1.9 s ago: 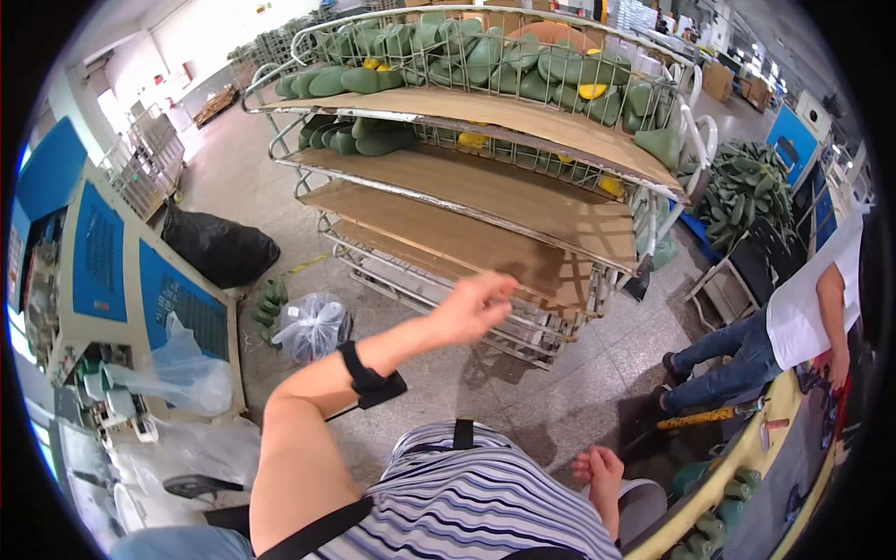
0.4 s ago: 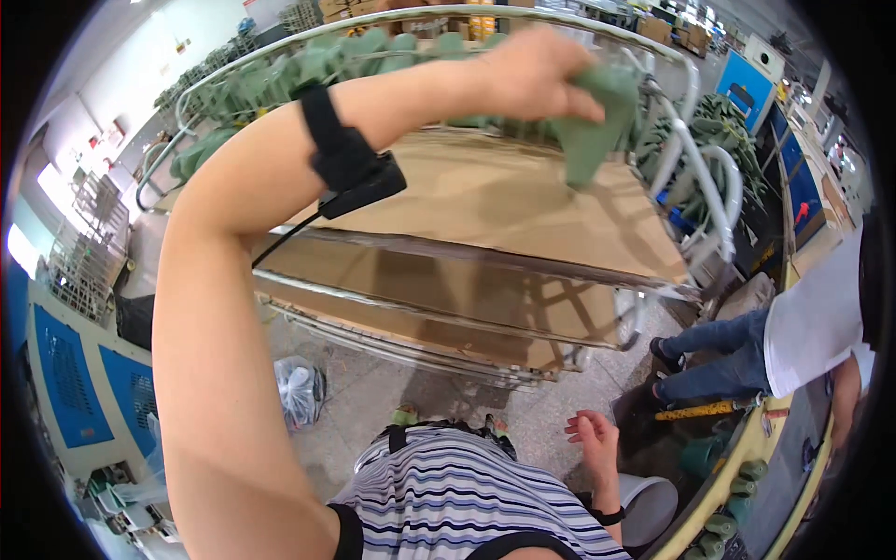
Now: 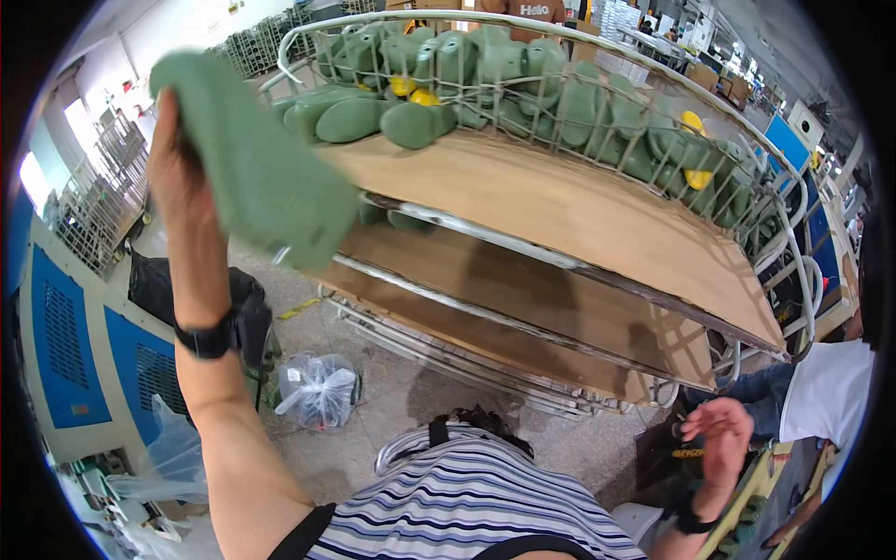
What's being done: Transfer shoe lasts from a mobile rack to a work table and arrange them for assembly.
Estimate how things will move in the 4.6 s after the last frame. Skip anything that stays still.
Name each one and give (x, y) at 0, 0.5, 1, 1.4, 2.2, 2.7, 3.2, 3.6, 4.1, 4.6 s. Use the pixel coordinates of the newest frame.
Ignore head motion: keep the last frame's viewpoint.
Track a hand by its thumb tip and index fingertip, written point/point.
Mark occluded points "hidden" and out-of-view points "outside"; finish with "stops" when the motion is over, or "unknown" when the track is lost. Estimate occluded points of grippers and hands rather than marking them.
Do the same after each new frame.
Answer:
green shoe last: (259, 165) (332, 380) (400, 392) (454, 432) (590, 540) (666, 531) (686, 542) outside outside outside
green shoe last: (417, 123) (410, 125) (455, 127) (668, 332) outside outside outside outside hidden hidden
left hand: (167, 100)/(200, 73) (308, 335)/(323, 334) (404, 370)/(416, 370) (475, 410)/(479, 424) (593, 548)/(590, 537) (666, 536)/(661, 527) (695, 531)/(676, 533) outside/(669, 555) outside outside
right hand: (729, 434)/(708, 405) (396, 120)/(446, 109) (474, 130)/(489, 125) (723, 388)/(716, 354) outside outside outside outside unknown

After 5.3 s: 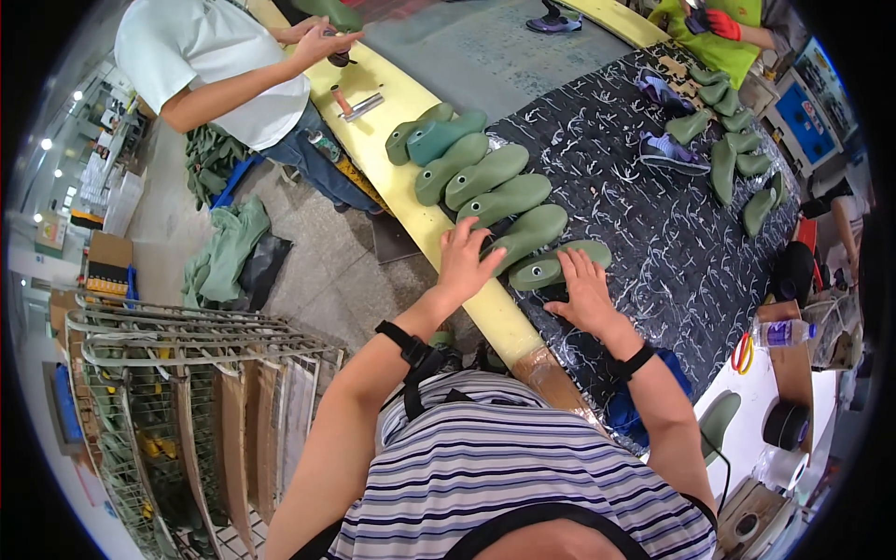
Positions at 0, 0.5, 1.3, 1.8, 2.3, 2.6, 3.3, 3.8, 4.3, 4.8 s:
green shoe last: (560, 265) (559, 265) (551, 250) (544, 241) (499, 199) stops
green shoe last: (451, 168) (457, 157) (412, 128) stops
green shoe last: (487, 175) (487, 175) (487, 175) (449, 138) (437, 136) stops
green shoe last: (504, 200) (504, 200) (504, 200) (472, 157) (454, 151) stops
green shoe last: (526, 235) (531, 244) (531, 244) (516, 227) (470, 182) stops
left hand: (498, 254)/(486, 231) (454, 176)/(436, 149) (470, 162)/(450, 131) (459, 177)/(444, 162) (403, 252)/(391, 229) (367, 349)/(356, 335) (589, 347)/(604, 326) (606, 399)/(638, 384) (526, 335)/(563, 315) (527, 334)/(561, 314)
right hand: (552, 302)/(562, 253) (544, 295)/(563, 252) (539, 284)/(554, 242) (529, 273)/(544, 231) (489, 227)/(499, 186) (501, 256)/(514, 221) (634, 408)/(658, 408) (620, 412)/(638, 409) stops

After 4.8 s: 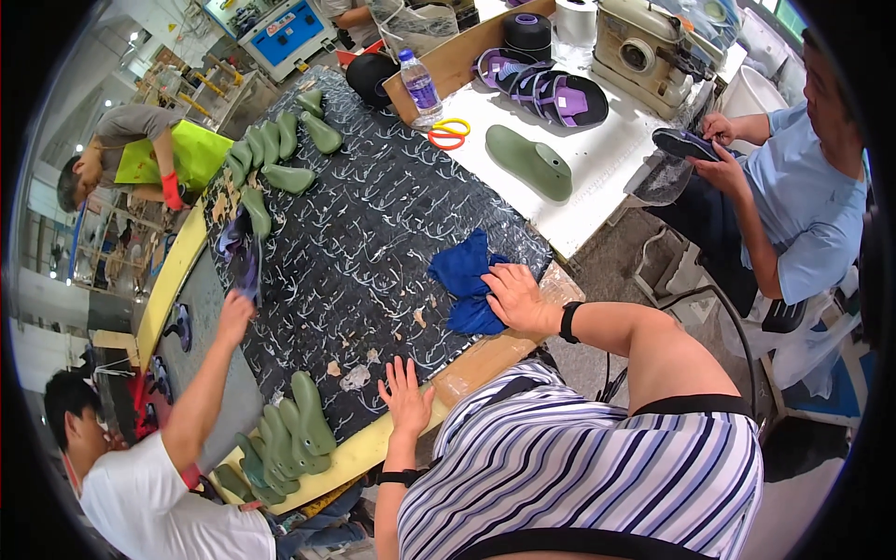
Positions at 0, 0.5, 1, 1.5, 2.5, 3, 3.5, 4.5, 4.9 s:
left hand: (431, 390)/(408, 362) (431, 390)/(408, 362) (432, 389)/(409, 361) (416, 404)/(385, 391) outside unknown
right hand: (492, 297)/(488, 277) (493, 299)/(487, 278) (494, 296)/(488, 276) (496, 275)/(490, 254) outside outside outside outside outside

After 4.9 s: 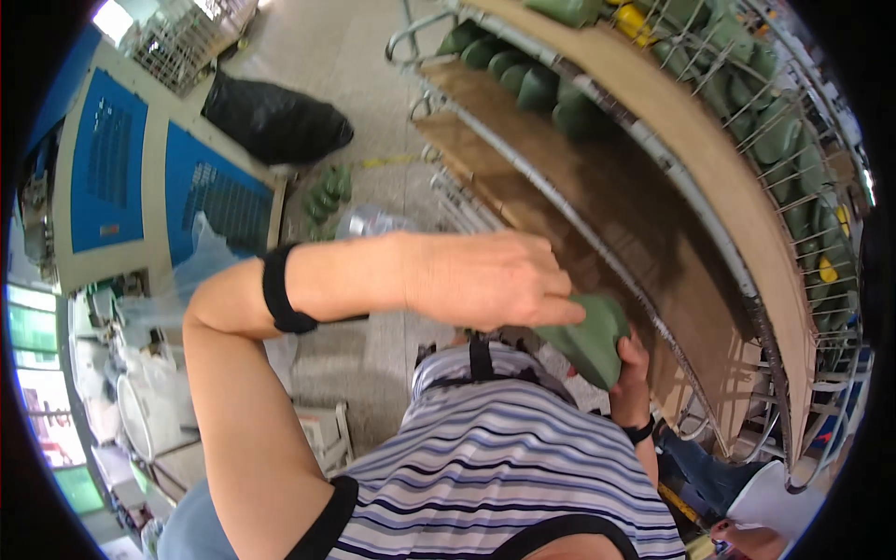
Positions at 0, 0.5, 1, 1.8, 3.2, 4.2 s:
green shoe last: (588, 336) (579, 374) (624, 359) (556, 537) outside outside
green shoe last: hidden outside (592, 3) (638, 493) outside outside
left hand: (525, 321)/(570, 311) outside outside (640, 454)/(641, 446) outside outside
right hand: (627, 343)/(590, 304) (615, 405)/(617, 365) (637, 399)/(650, 367) (556, 544)/(564, 535) outside outside

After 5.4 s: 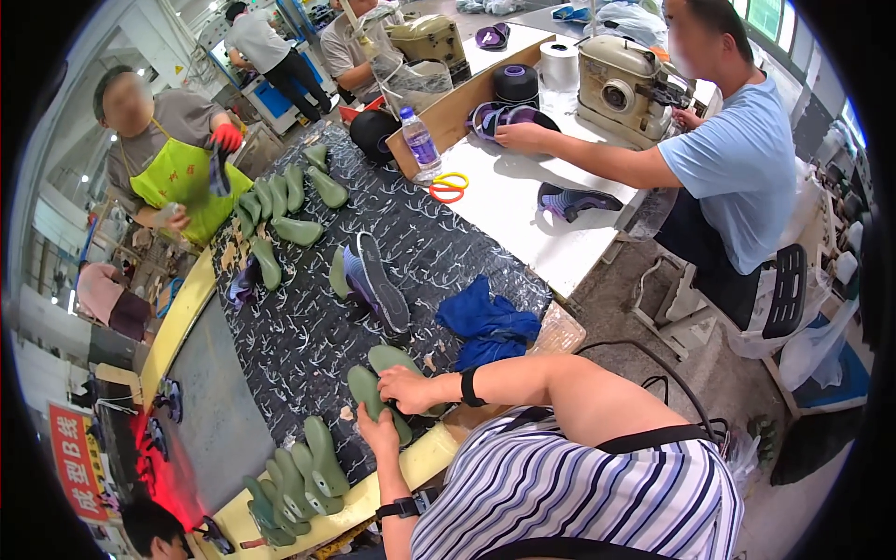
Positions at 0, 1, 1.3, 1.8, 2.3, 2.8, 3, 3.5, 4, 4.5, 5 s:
green shoe last: (400, 372) (397, 367) (400, 371) (406, 380) (406, 380) (406, 380) (406, 380) (406, 380) (406, 380) (422, 365) (386, 323)
green shoe last: (375, 402) (373, 399) (372, 400) (374, 400) (371, 396) (368, 397) (372, 398) (367, 399) (372, 412) (367, 400) (340, 432)
purple sandal on a green last: (371, 280) (371, 280) (371, 280) (371, 280) (376, 272) (300, 364) (243, 406) (239, 463) stops
left hand: (385, 411)/(362, 403) (386, 409)/(361, 402) (389, 410)/(364, 404) (388, 408)/(363, 403) (392, 407)/(368, 401) (395, 406)/(369, 402) (402, 407)/(372, 403) (394, 406)/(367, 401) (329, 485)/(307, 494) (406, 406)/(377, 391) (367, 446)/(343, 435)
right hand: (401, 402)/(386, 402) (400, 402)/(388, 401) (402, 400)/(390, 400) (379, 345)/(370, 312) (403, 288)/(393, 275) (321, 354)/(316, 350) (249, 398)/(249, 400) (309, 374)/(315, 371) (418, 415)/(387, 383) (382, 361)/(374, 331) (357, 288)/(365, 290)

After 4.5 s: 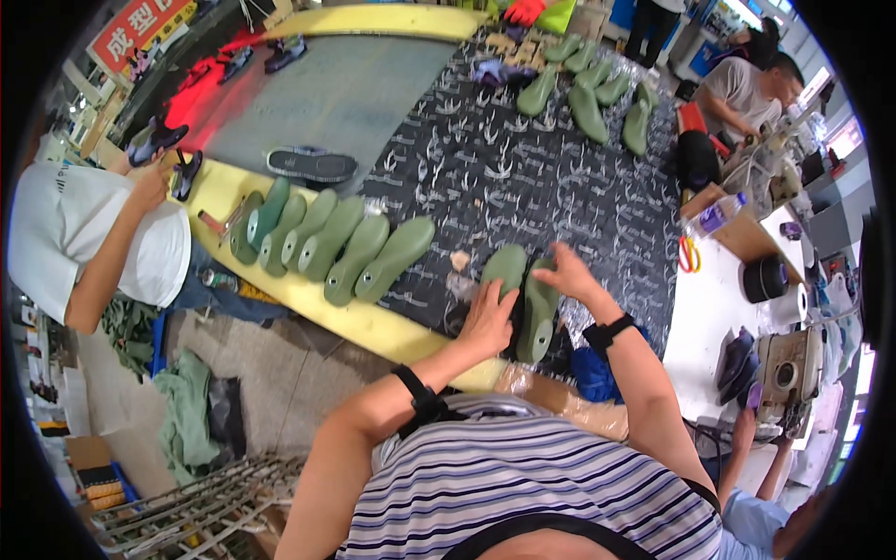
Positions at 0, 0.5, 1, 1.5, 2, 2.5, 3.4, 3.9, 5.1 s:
green shoe last: (539, 308) (549, 247) (603, 105) (603, 105) (603, 105) (603, 105) hidden hidden hidden
green shoe last: (498, 283) (438, 266) (435, 268) (427, 261) (428, 265) (428, 265) (428, 265) hidden hidden
left hand: (510, 324)/(512, 288) (438, 302)/(438, 272) (438, 303)/(436, 274) (420, 294)/(418, 265) (573, 341)/(588, 307) (550, 378)/(573, 350) (372, 520)/(356, 512) outside outside
right hand: (536, 273)/(554, 248) (590, 213)/(587, 220) (519, 303)/(516, 306) (524, 364)/(528, 350) (595, 360)/(616, 336) (605, 356)/(618, 335) (386, 441)/(364, 428) (336, 553)/(325, 554) outside

